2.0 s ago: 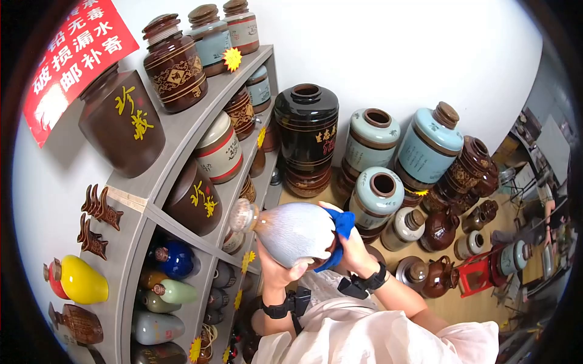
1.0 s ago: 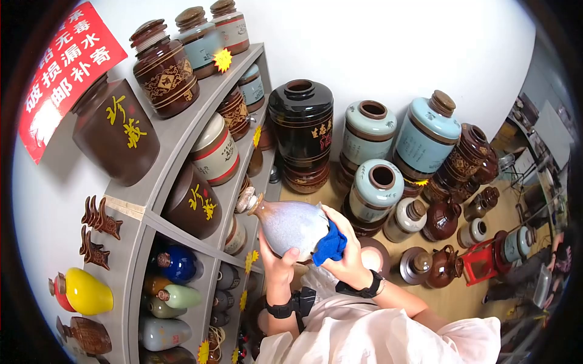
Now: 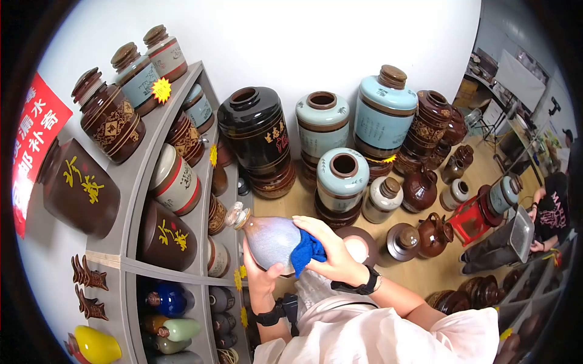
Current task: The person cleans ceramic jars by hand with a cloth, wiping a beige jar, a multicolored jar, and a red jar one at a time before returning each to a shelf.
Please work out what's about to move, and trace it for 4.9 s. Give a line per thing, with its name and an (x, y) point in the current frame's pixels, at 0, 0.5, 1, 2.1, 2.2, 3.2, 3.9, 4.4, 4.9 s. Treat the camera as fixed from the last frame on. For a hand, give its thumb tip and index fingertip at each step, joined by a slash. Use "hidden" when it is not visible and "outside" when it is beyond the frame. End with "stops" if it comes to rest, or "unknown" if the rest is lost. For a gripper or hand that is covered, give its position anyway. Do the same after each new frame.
lavender glazed ceramic jar: (272, 242) (277, 246) (297, 242) (325, 257) stops
blue cloth: (307, 250) (308, 251) (328, 246) (352, 268) (348, 268) (346, 265) (349, 265) stops
left hand: (282, 264)/(254, 227) (285, 263)/(261, 235) (305, 258)/(282, 234) (322, 273)/(311, 251) (316, 274)/(306, 252) (315, 271)/(306, 249) (321, 270)/(313, 249) stops
right hand: (302, 264)/(297, 222) (306, 263)/(301, 226) (326, 256)/(321, 224) (348, 275)/(352, 247) (343, 276)/(348, 248) (340, 272)/(346, 245) (344, 273)/(350, 246) (345, 274)/(353, 248) unknown

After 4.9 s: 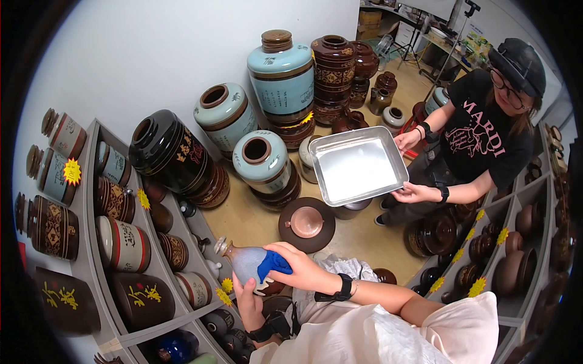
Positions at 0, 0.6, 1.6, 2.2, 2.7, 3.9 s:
lavender glazed ceramic jar: (249, 263) (250, 261) (246, 264) (241, 267) (240, 268) (222, 280)
blue cloth: (273, 264) (274, 262) (269, 263) (263, 267) (261, 268) (241, 276)

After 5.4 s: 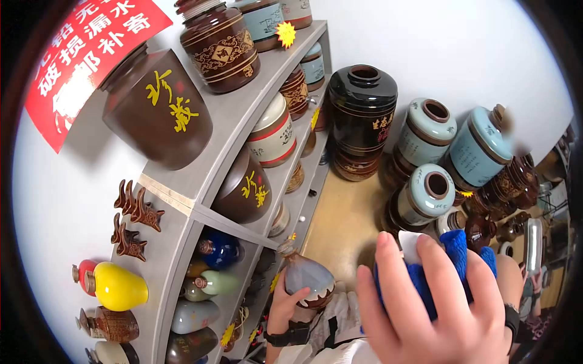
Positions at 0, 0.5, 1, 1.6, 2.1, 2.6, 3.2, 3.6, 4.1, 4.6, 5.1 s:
lavender glazed ceramic jar: (307, 278) (337, 284) (412, 264) (412, 261) (401, 272) (396, 298) (396, 312) (410, 275) (418, 271) (413, 273) (409, 284)
blue cloth: (433, 278) (520, 272) (433, 231) (430, 262) (429, 282) (424, 310) (424, 309) (416, 320) (412, 319) (412, 321) (424, 317)
left hand: (310, 288)/(294, 266) (344, 296)/(321, 273) (423, 279)/(398, 250) (424, 274)/(390, 246) (396, 281)/(379, 257) (392, 317)/(368, 278) (398, 357)/(361, 291) outside/(367, 359) unknown
right hand: (389, 287)/(382, 273) (486, 302)/(486, 286) (434, 241)/(432, 206) (433, 268)/(425, 236) (421, 291)/(434, 260) (417, 315)/(429, 281) (411, 336)/(407, 275) (442, 300)/(409, 274) (452, 295)/(419, 270) (448, 298)/(415, 274) (442, 303)/(411, 275)

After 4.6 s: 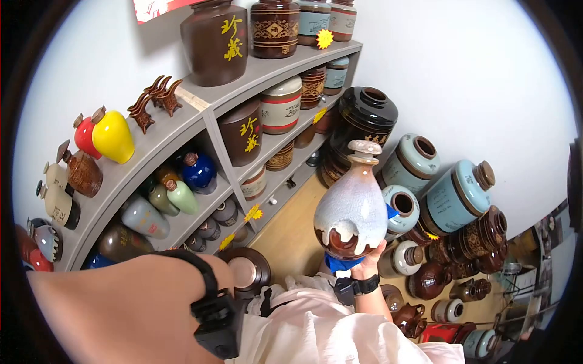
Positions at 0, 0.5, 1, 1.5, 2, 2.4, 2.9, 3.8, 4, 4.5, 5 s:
lavender glazed ceramic jar: (351, 209) (344, 209) (359, 195) (326, 196) (313, 199) (310, 203) (298, 199) (287, 202) (310, 225) (297, 199) (323, 212)
blue cloth: (341, 264) (353, 255) (392, 215) (364, 219) (326, 202) (341, 201) (341, 219) (376, 171) (330, 173) (318, 212) (348, 188)
right hand: (380, 244)/(353, 218) (372, 239)/(349, 211) (384, 232)/(370, 191) (332, 240)/(363, 185) (317, 216)/(346, 153) (339, 208)/(336, 157) (342, 226)/(336, 178) (418, 138)/(399, 99) (366, 156)/(370, 92) (310, 241)/(309, 197) (350, 182)/(337, 168)

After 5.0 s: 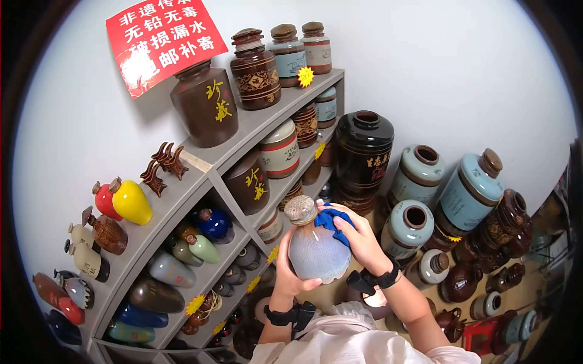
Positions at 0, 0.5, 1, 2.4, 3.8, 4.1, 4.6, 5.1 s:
lavender glazed ceramic jar: (317, 248) (303, 241) (303, 236) (286, 246) (292, 254) (275, 244) (281, 253) (295, 231)
blue cloth: (334, 224) (340, 235) (340, 245) (328, 239) (316, 233) (313, 252) (314, 235) (334, 235)
left hand: (320, 279)/(295, 225) (310, 275)/(279, 223) (299, 266)/(278, 221) (281, 276)/(260, 231) (305, 278)/(274, 237) (288, 263)/(262, 233) (287, 278)/(263, 235) (291, 256)/(263, 226)
right hand: (334, 219)/(323, 208) (341, 241)/(332, 225) (316, 275)/(337, 227) (326, 250)/(317, 227) (314, 238)/(302, 221) (299, 267)/(307, 235) (319, 244)/(302, 225) (326, 246)/(318, 227)

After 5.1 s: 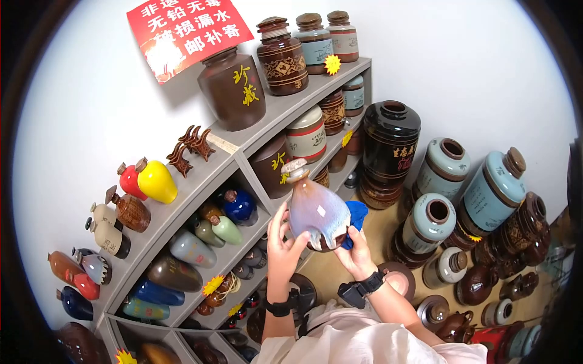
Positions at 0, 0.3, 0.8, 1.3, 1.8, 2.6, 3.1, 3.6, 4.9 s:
lavender glazed ceramic jar: (317, 213) (306, 221) (306, 235) (317, 231) (314, 232) (321, 241) (301, 246) (248, 274) (74, 272)
blue cloth: (355, 218) (347, 233) (327, 226) (346, 211) (342, 224) (332, 212) (329, 236) (284, 280) (221, 292)
left hand: (311, 236)/(286, 206) (316, 241)/(290, 211) (324, 263)/(291, 211) (323, 256)/(296, 209) (318, 229)/(308, 208) (315, 238)/(311, 212) (286, 242)/(283, 224) (236, 276)/(214, 258) (59, 260)/(54, 256)
right hand: (347, 229)/(340, 211) (325, 253)/(341, 212) (323, 243)/(315, 201) (343, 227)/(333, 203) (330, 237)/(335, 207) (334, 204)/(315, 207) (327, 227)/(312, 228) (277, 252)/(254, 263) (219, 276)/(210, 289)

